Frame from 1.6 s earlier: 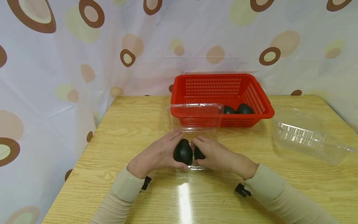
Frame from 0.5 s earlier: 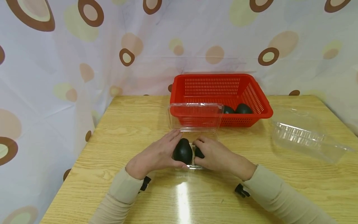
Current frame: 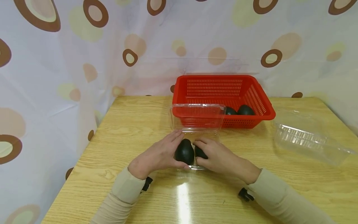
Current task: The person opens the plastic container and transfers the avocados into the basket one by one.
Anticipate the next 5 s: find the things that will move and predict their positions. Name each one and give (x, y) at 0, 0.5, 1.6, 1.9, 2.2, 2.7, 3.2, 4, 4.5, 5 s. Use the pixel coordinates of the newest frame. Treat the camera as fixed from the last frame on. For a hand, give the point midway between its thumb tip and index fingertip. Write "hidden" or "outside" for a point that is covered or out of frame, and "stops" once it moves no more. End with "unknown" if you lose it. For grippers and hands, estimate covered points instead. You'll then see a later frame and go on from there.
dark green avocado: (203, 151) (204, 150) (208, 147) (212, 148) (216, 148) (224, 145) (237, 138) (246, 118) (245, 109) (240, 103)
right hand: (199, 148) (198, 151) (201, 151) (205, 151) (209, 151) (216, 146) (227, 138) (236, 118) (236, 110) (232, 104)

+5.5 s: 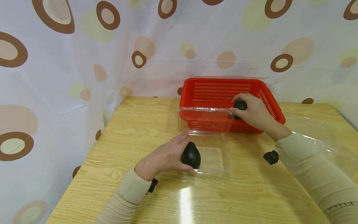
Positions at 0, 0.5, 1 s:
dark green avocado: (242, 105) (234, 106) (229, 105)

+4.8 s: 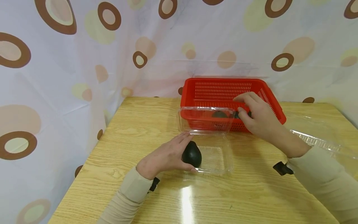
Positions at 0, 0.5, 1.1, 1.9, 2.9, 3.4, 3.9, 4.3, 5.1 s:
dark green avocado: (191, 155) (191, 155) (191, 155) (191, 155) (194, 155) (196, 155) stops
right hand: (238, 106) (231, 113) (226, 121) (203, 152) (200, 158) (199, 155) (196, 154) (195, 156) (194, 157)

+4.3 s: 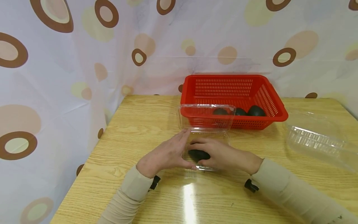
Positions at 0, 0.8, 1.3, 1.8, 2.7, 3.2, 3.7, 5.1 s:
dark green avocado: (199, 153) (199, 153) (202, 152) (208, 148) (214, 148) (218, 147) (224, 145) (249, 136)
right hand: (196, 154) (195, 156) (198, 156) (202, 150) (208, 148) (210, 148) (216, 144) (239, 133)

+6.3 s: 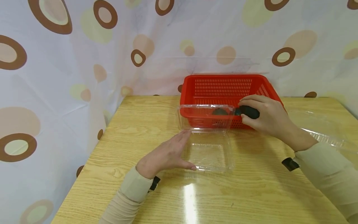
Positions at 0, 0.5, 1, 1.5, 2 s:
dark green avocado: (250, 111) (248, 104) (246, 100) (241, 99) (237, 100)
right hand: (242, 111) (241, 103) (238, 103) (234, 106) (232, 103)

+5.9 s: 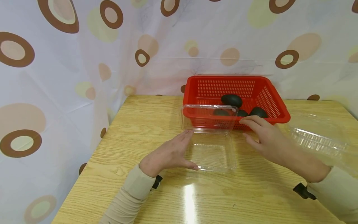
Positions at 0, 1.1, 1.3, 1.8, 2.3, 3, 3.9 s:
clear plastic clamshell container: hidden (209, 139) (208, 139) (202, 139) (194, 139) (183, 138) (168, 138)
right hand: (242, 129) (220, 149) (220, 150) (214, 149) unknown

